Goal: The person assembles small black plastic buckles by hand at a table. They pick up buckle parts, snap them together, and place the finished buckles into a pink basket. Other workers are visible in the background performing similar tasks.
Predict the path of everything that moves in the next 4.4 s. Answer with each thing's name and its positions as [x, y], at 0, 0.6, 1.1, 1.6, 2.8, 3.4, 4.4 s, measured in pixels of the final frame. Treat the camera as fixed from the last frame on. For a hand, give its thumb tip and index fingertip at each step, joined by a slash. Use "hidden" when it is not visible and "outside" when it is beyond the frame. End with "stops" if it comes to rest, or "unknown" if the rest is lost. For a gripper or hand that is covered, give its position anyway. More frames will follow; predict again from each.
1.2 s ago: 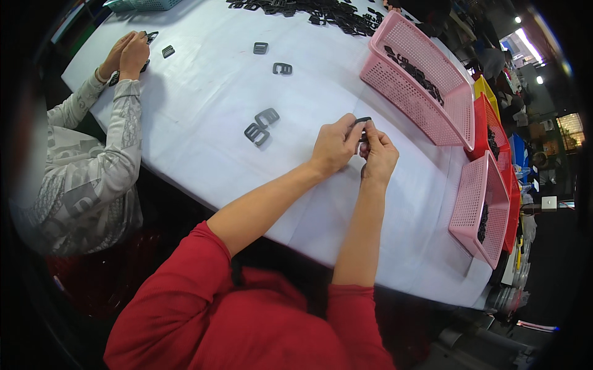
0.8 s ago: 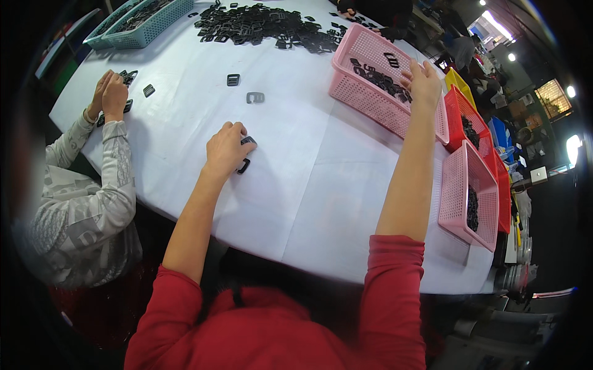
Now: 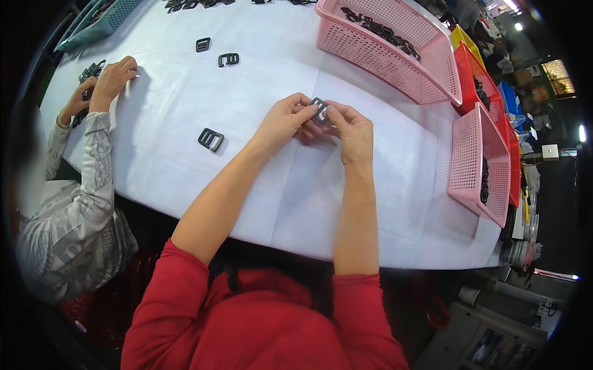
black plastic buckle: [319, 110] [315, 109] [326, 109] [325, 118] [325, 116] [302, 110] [320, 120]
left hand: [317, 105]/[317, 110] [314, 101]/[315, 108] [319, 101]/[322, 111] [322, 104]/[322, 117] [322, 107]/[323, 121] [300, 96]/[299, 108] [312, 117]/[303, 117]
right hand: [332, 103]/[325, 105] [327, 105]/[323, 109] [347, 94]/[333, 105] [331, 105]/[328, 108] [334, 95]/[325, 110] [310, 113]/[310, 98] [313, 122]/[320, 122]

